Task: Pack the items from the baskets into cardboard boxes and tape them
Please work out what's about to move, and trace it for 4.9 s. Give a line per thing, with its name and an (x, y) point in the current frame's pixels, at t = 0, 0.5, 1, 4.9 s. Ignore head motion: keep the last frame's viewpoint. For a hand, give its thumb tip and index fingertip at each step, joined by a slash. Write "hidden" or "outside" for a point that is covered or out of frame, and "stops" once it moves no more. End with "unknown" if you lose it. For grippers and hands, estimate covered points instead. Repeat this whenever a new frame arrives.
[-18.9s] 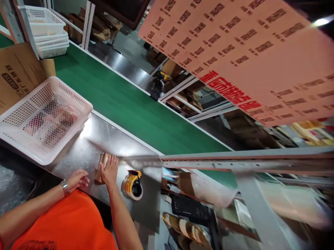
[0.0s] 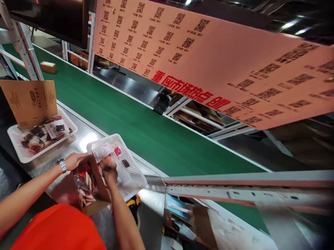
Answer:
larger brown cardboard box: hidden (90, 185) (85, 188) (74, 185)
bunch of red snack packets: (108, 164) (130, 165) (88, 175) (85, 184)
right hand: (104, 170)/(112, 163) (125, 167)/(132, 161) (86, 183)/(93, 169) (89, 194)/(89, 187)

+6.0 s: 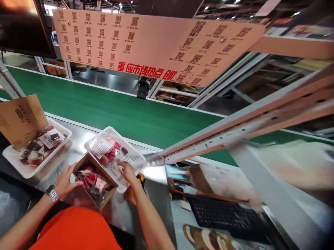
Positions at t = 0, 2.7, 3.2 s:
bunch of pink and clear snack packets: (109, 151) (105, 150) (99, 149)
left hand: (81, 179)/(77, 162) (86, 185)/(84, 161) (86, 188)/(83, 164)
right hand: (123, 169)/(118, 164) (109, 158)/(112, 144) (102, 155)/(103, 146)

